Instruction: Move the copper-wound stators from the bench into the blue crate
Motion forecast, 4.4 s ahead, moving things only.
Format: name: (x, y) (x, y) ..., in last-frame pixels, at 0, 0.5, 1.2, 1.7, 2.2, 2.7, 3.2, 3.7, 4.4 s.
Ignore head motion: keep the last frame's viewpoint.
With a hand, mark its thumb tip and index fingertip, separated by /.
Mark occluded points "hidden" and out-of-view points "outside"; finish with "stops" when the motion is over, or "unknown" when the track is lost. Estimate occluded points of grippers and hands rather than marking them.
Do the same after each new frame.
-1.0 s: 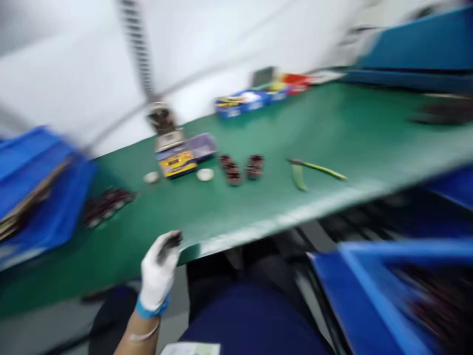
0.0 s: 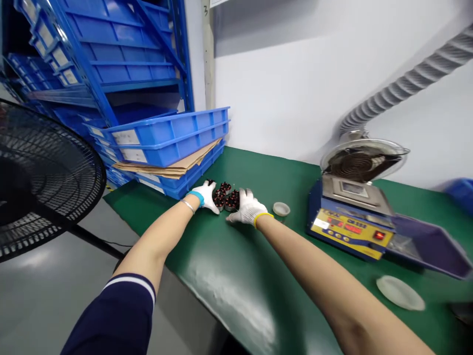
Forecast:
bunch of copper-wound stators: (226, 197) (223, 197) (221, 218) (218, 221) (213, 223) (214, 239) (210, 236) (212, 214) hidden
left hand: (219, 216)/(214, 182) (222, 215)/(219, 185) (211, 240)/(211, 204) (202, 247)/(206, 204) (211, 243)/(210, 212) (213, 258)/(207, 229) (212, 255)/(207, 226) (213, 237)/(206, 208) unknown
right hand: (227, 221)/(241, 189) (225, 214)/(224, 186) (219, 212)/(222, 186) (211, 206)/(215, 185) (228, 250)/(213, 207) (224, 264)/(216, 228) (217, 262)/(213, 232) (220, 241)/(213, 210) unknown

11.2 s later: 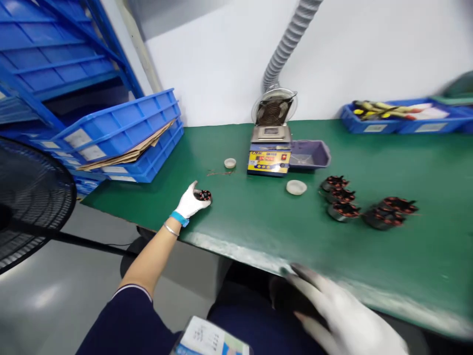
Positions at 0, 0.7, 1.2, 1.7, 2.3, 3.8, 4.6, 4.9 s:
copper-wound stator: (344, 211) (344, 211) (344, 211) (344, 211) (320, 228) (310, 221) stops
small round whitish cup: (230, 164) (230, 164) (230, 164) (230, 164) (230, 164) (250, 159) (298, 182) (274, 181)
round translucent lid: (296, 187) (296, 187) (296, 187) (296, 187) (296, 187) (296, 187) (301, 179) (275, 178)
left hand: (210, 205)/(194, 184) (306, 236)/(293, 218) unknown

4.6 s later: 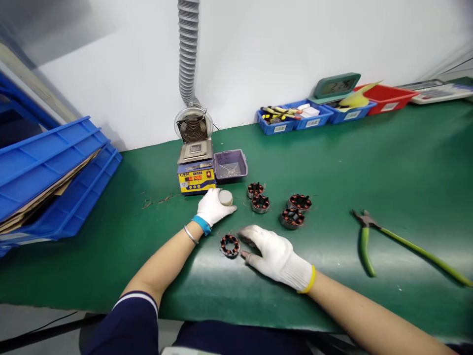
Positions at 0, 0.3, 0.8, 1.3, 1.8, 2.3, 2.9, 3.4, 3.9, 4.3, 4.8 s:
copper-wound stator: (230, 247) (230, 247) (230, 247) (230, 247) (230, 247) (230, 247) (224, 233) (220, 232) stops
small round whitish cup: (225, 199) (204, 203) (184, 200) (183, 201) (178, 201) (174, 203) stops
round translucent lid: (225, 196) (204, 200) (184, 198) (183, 198) (177, 198) (172, 200) stops
left hand: (236, 209)/(221, 191) (214, 208)/(202, 198) (196, 202)/(179, 194) (192, 204)/(182, 202) (188, 203)/(176, 201) (207, 245)/(196, 208) (226, 250)/(216, 207) (221, 243)/(220, 208) (226, 238)/(211, 202) (225, 242)/(212, 203) (224, 243)/(213, 204)
right hand: (247, 253)/(239, 234) (247, 252)/(240, 234) (247, 250)/(242, 236) (222, 219)/(222, 203) (222, 217)/(226, 204) (245, 264)/(245, 245) (238, 249)/(239, 237) (233, 231)/(244, 238) (232, 222)/(231, 223) (223, 221)/(225, 221) (223, 243)/(220, 209)

